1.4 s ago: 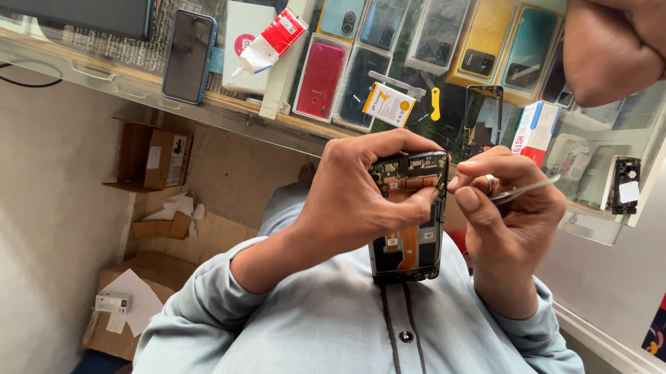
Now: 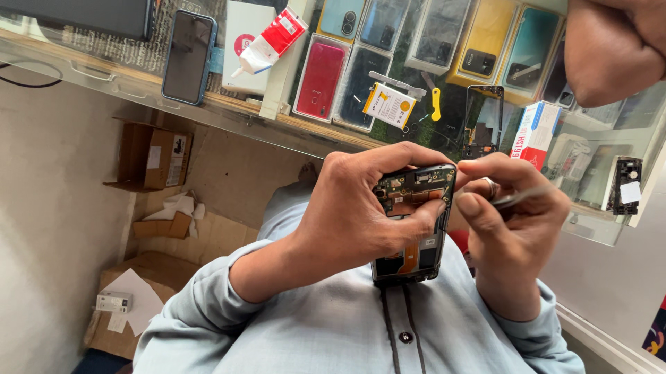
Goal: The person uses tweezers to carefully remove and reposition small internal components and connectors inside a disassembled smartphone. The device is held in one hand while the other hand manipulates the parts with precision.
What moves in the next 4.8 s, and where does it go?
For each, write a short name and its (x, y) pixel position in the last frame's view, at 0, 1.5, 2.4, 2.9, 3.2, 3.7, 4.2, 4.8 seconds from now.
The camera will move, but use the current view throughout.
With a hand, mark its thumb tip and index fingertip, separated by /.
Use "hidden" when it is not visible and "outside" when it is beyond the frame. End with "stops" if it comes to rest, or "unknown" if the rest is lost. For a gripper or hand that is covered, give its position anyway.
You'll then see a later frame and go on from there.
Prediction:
opened black smartphone with orange ribbon cable: (412, 226) (425, 226) (432, 229) (434, 230) (435, 230) (433, 230) (431, 227) (404, 217)
metal tweezers: (517, 196) (542, 185) (563, 212) (570, 219) (572, 222) (566, 219) (587, 221) (502, 266)
left hand: (437, 202)/(449, 164) (450, 224)/(459, 184) (457, 238)/(467, 210) (464, 244)/(468, 210) (467, 243)/(471, 209) (465, 245)/(473, 206) (459, 235)/(469, 202) (410, 197)/(406, 155)
right hand: (463, 193)/(467, 172) (469, 217)/(477, 190) (469, 235)/(493, 200) (476, 240)/(498, 202) (477, 241)/(499, 204) (471, 236)/(494, 201) (519, 228)/(510, 214) (479, 241)/(498, 226)

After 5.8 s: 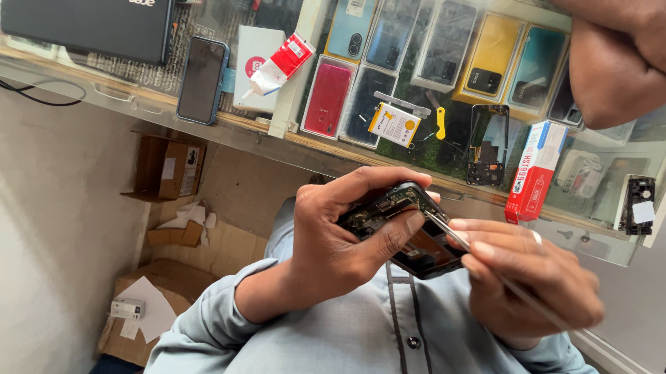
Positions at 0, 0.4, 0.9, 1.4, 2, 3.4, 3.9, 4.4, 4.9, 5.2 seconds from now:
opened black smartphone with orange ribbon cable: (406, 231) (405, 237) (406, 240) (405, 243) (405, 243) (419, 258) (419, 258) (416, 257) (411, 250) (413, 242)
metal tweezers: (497, 273) (519, 248) (527, 248) (528, 252) (529, 263) (530, 263) (528, 258) (523, 261) (509, 258) (506, 238)
left hand: (416, 216)/(420, 176) (404, 218)/(423, 192) (411, 225)/(427, 198) (412, 228)/(426, 204) (408, 228)/(424, 205) (440, 255)/(454, 225) (443, 254)/(457, 221) (438, 251)/(446, 234) (426, 242)/(432, 225) (416, 224)/(435, 210)
right hand: (467, 243)/(481, 234) (486, 237)/(482, 229) (487, 237)/(483, 232) (485, 239)/(480, 238) (490, 249)/(486, 245) (454, 256)/(468, 240) (456, 254)/(468, 241) (449, 255)/(464, 243) (445, 246)/(455, 234) (446, 227)/(453, 219)

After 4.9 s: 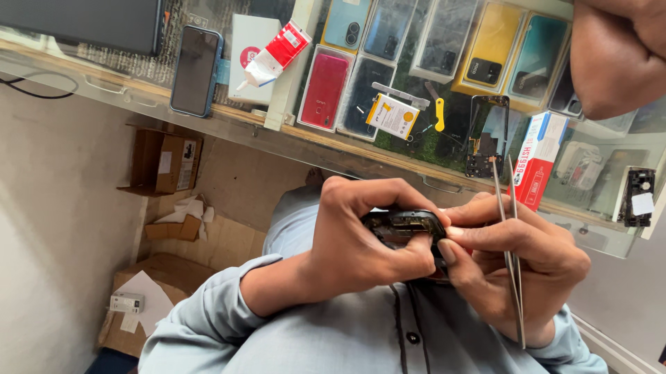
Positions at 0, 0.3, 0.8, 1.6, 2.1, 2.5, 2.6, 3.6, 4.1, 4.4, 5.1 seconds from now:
opened black smartphone with orange ribbon cable: (413, 244) (415, 236) (413, 224) (407, 219) stops
metal tweezers: (512, 252) (509, 232) (529, 242) (475, 258) (468, 258) (464, 258) (464, 258) (458, 259) (455, 257) (451, 258) (452, 262)
left hand: (428, 236)/(435, 219) (418, 218)/(437, 204) (411, 188)/(424, 175) (410, 179)/(417, 171) (409, 177)/(416, 166) (409, 175)/(415, 166) (409, 175)/(415, 166) (408, 177)/(414, 166) (406, 174)/(412, 164) (406, 174)/(413, 164) (408, 182)/(412, 173)
right hand: (447, 240)/(457, 229) (448, 221)/(456, 213) (546, 253)/(531, 176) (434, 213)/(449, 211) (428, 215)/(442, 211) (426, 217)/(439, 213) (427, 217)/(438, 213) (426, 220)/(434, 214) (423, 220)/(431, 213) (422, 222)/(428, 212) (423, 228)/(429, 218)

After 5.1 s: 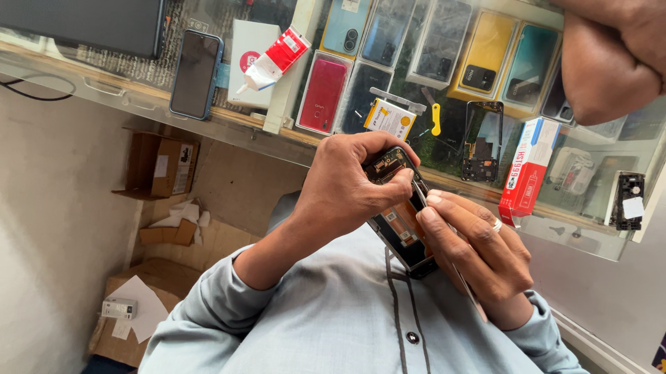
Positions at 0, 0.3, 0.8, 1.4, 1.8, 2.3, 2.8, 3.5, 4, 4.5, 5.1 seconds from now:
metal tweezers: (450, 252) (461, 250) (455, 253) (467, 247) (479, 255) (476, 253) (491, 232) (483, 233) (477, 240) (475, 240) (484, 235)
right hand: (422, 220)/(428, 210) (428, 209)/(443, 207) (423, 212)/(432, 204) (429, 206)/(440, 201) (437, 212)/(453, 211) (438, 212)/(453, 211) (445, 199)/(458, 195) (434, 203)/(444, 196) (433, 206)/(444, 202) (433, 204)/(443, 200) (441, 203)/(453, 201)

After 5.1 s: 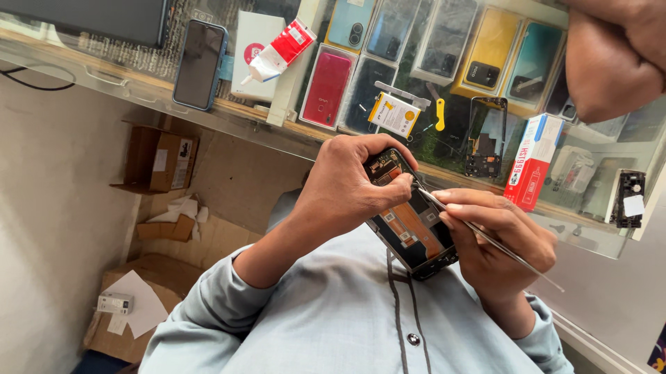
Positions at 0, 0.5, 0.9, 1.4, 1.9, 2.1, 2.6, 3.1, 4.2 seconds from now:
opened black smartphone with orange ribbon cable: (409, 215) (406, 216) (406, 217) (408, 217) (411, 224) (408, 223) (404, 230) (405, 232) (402, 236)
metal tweezers: (488, 238) (482, 240) (492, 229) (497, 230) (514, 239) (509, 234) (562, 212) (460, 196) (446, 196)
left hand: (408, 180)/(410, 172) (409, 181)/(406, 172) (410, 182)/(405, 171) (409, 180)/(406, 171) (413, 184)/(410, 171) (416, 193)/(402, 177) (417, 199)/(411, 193) (418, 202)/(410, 193) (413, 202)/(401, 198)
right hand: (444, 205)/(456, 203) (435, 200)/(448, 198) (441, 199)/(452, 196) (448, 200)/(458, 199) (467, 224)/(473, 216) (463, 220)/(467, 215) (528, 205)/(506, 211) (421, 206)/(422, 198) (413, 212)/(411, 201)

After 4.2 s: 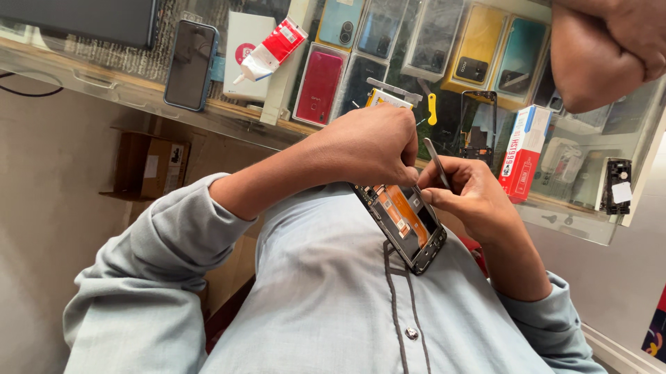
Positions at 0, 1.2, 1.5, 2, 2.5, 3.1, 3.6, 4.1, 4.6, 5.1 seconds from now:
opened black smartphone with orange ribbon cable: (395, 212) (392, 210) (390, 209) (384, 212) (383, 224) (384, 222) (390, 224) (391, 215) (391, 213) (394, 217)
metal tweezers: (438, 167) (442, 180) (444, 186) (444, 193) (433, 194) (424, 183) (415, 196) (418, 189) (451, 201) (445, 195)
left hand: (405, 177)/(393, 174) (400, 177)/(390, 172) (396, 175)/(387, 173) (389, 175)/(383, 174) (394, 199)/(380, 204) (393, 194)/(378, 197) (391, 202)/(393, 204) (403, 187)/(393, 192) (402, 185)/(395, 187) (409, 190)/(400, 189)
right hand: (406, 185)/(403, 176) (425, 202)/(424, 195) (425, 210)/(427, 202) (425, 212)/(426, 204) (432, 208)/(415, 201) (413, 200)/(415, 196) (412, 204)/(430, 200) (416, 199)/(421, 189) (428, 205)/(428, 198) (435, 201)/(434, 186)

